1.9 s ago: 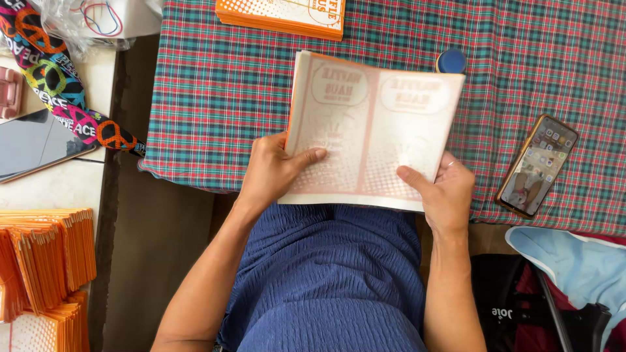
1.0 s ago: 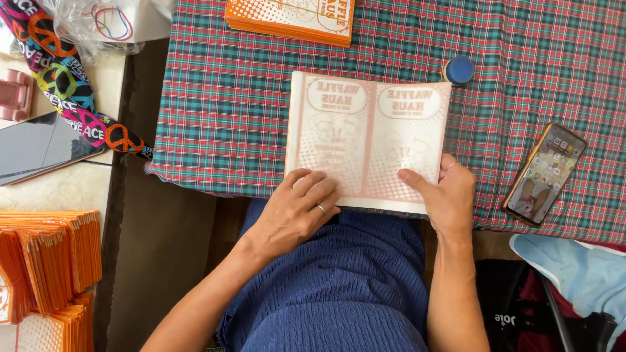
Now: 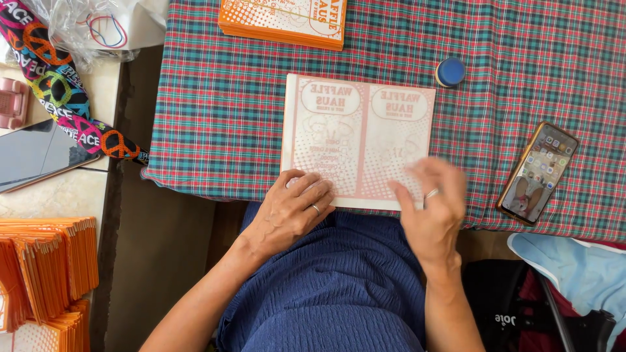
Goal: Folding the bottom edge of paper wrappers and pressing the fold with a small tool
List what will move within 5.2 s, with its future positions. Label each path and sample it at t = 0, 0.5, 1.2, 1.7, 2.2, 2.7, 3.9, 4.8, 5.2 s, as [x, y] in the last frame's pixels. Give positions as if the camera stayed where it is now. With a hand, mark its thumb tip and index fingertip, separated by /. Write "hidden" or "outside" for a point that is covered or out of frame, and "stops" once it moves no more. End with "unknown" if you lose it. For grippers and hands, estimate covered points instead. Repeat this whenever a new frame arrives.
left hand: [334, 200]/[333, 196] [334, 203]/[333, 198] [333, 202]/[331, 198] [333, 203]/[330, 198] [334, 201]/[331, 199] [335, 200]/[330, 197] [329, 196]/[329, 197] [301, 201]/[293, 191] [325, 205]/[319, 187]
right hand: [390, 179]/[409, 166] [362, 204]/[362, 202] [362, 203]/[363, 202] [361, 205]/[362, 202] [363, 201]/[361, 199] [362, 204]/[362, 201] [348, 206]/[354, 201] [349, 202]/[354, 200] [365, 198]/[362, 177]

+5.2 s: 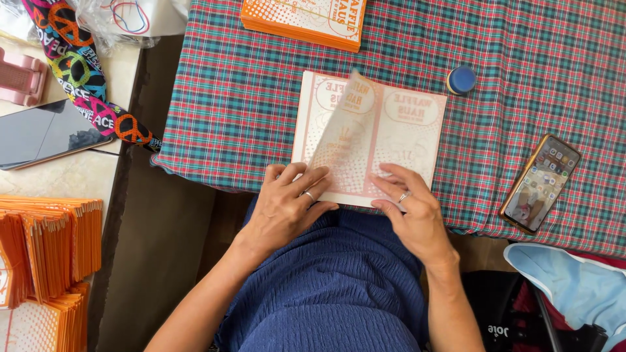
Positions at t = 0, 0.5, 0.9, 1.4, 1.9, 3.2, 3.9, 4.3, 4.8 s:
single printed paper wrapper: [375, 141] [372, 141] [372, 142] [372, 137] [372, 143] [372, 137] [371, 133] [371, 145] [393, 148]
left hand: [335, 201]/[329, 183] [357, 205]/[349, 182] [359, 206]/[358, 182] [359, 188]/[348, 186] [361, 196]/[347, 189] [352, 192]/[347, 186] [354, 184]/[346, 182] [360, 206]/[342, 191] [336, 145]/[324, 152]
right hand: [374, 197]/[372, 175] [372, 199]/[372, 179] [383, 201]/[383, 177] [411, 213]/[411, 181] [409, 197]/[411, 181] [414, 204]/[412, 172] [461, 192]/[453, 177] [414, 172]/[418, 156] [435, 183]/[451, 167]

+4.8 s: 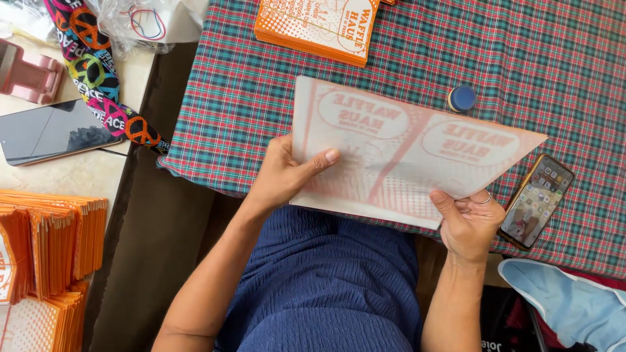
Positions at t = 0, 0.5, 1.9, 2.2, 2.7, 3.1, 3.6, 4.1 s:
single printed paper wrapper: [396, 158] [401, 165] [378, 146] stops
left hand: [342, 154]/[330, 159] [346, 156]/[345, 154] [321, 158]/[312, 160] [314, 166]/[308, 148] [367, 212]/[366, 201] [358, 202]/[360, 200] [359, 205]/[361, 203] [318, 202]/[321, 201]
right hand: [435, 194]/[451, 179] [412, 184]/[442, 168] [421, 185]/[432, 179] [419, 186]/[430, 181] [417, 184]/[427, 178] [425, 182]/[445, 170] [366, 209]/[373, 204] [370, 206]/[371, 207]

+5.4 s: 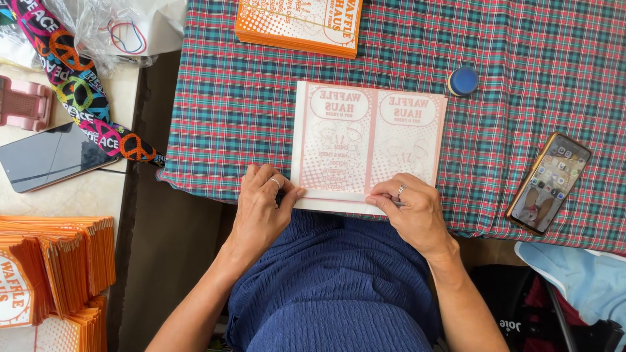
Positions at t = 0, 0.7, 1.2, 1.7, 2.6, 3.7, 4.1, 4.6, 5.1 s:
left hand: [303, 188]/[290, 196] [302, 190]/[291, 197] [300, 191]/[287, 185] [309, 209]/[317, 202] [343, 233]/[365, 199] [322, 215]/[373, 201] [321, 212]/[377, 201] [319, 212]/[376, 202] [325, 215]/[375, 201]
right hand: [368, 194]/[372, 195] [369, 194]/[371, 196] [368, 195]/[372, 195] [368, 195]/[371, 196] [383, 198]/[391, 197] [386, 198]/[397, 201] [396, 201]/[405, 200] [409, 201]/[420, 197] [413, 201]/[420, 195]

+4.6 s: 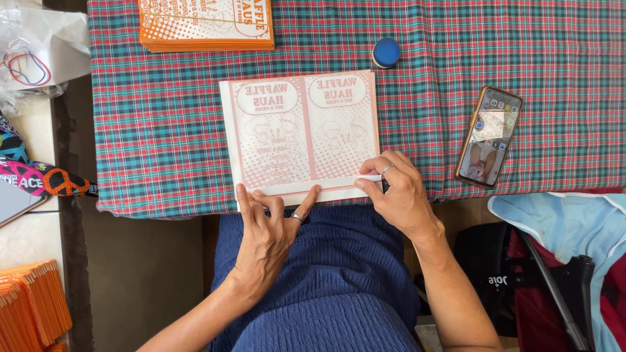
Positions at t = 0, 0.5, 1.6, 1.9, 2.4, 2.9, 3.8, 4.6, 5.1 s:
small round blue-lidded jar: [385, 53] [385, 53] [385, 53] [392, 63] [367, 179] [379, 178] [322, 188] [262, 189] [254, 189]
left hand: [268, 208]/[321, 188] [275, 210]/[321, 187] [277, 213]/[319, 186] [284, 213]/[316, 187] [279, 218]/[312, 183] [273, 217]/[301, 189] [286, 213]/[278, 187] [270, 198]/[265, 192] [261, 200]/[257, 195]
right hand: [357, 180]/[366, 174] [361, 180]/[365, 172] [394, 85]/[404, 83] [380, 67]/[392, 61] [355, 188]/[359, 170] [368, 185]/[374, 169] [313, 199]/[318, 175] [312, 194]/[311, 189] [312, 194]/[311, 189]

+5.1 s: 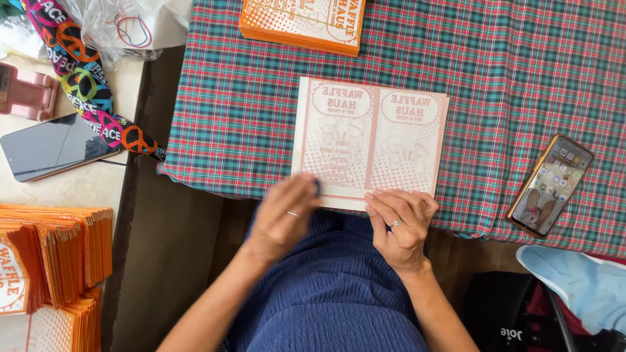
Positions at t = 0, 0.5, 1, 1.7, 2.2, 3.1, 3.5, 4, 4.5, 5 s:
single printed paper wrapper: [372, 141] [372, 142] [379, 143] [370, 134] [379, 129] [369, 130] stops
small round blue-lidded jar: [312, 186] [261, 168] stops
left hand: [318, 198]/[316, 192] [292, 193]/[297, 191] [305, 197]/[304, 202] [346, 194]/[353, 185] [369, 195]/[371, 191] [364, 202]/[370, 198] [387, 208]/[379, 196] [400, 199]/[390, 197] [397, 197]/[389, 191] [398, 196]/[389, 191]
right hand: [366, 204]/[366, 198] [366, 204]/[367, 199] [347, 201]/[353, 196] [404, 180]/[396, 182] [403, 208]/[408, 205] [409, 204]/[413, 200] [408, 203]/[411, 204] [415, 202]/[419, 201] [414, 196]/[419, 202] [413, 195]/[419, 201]

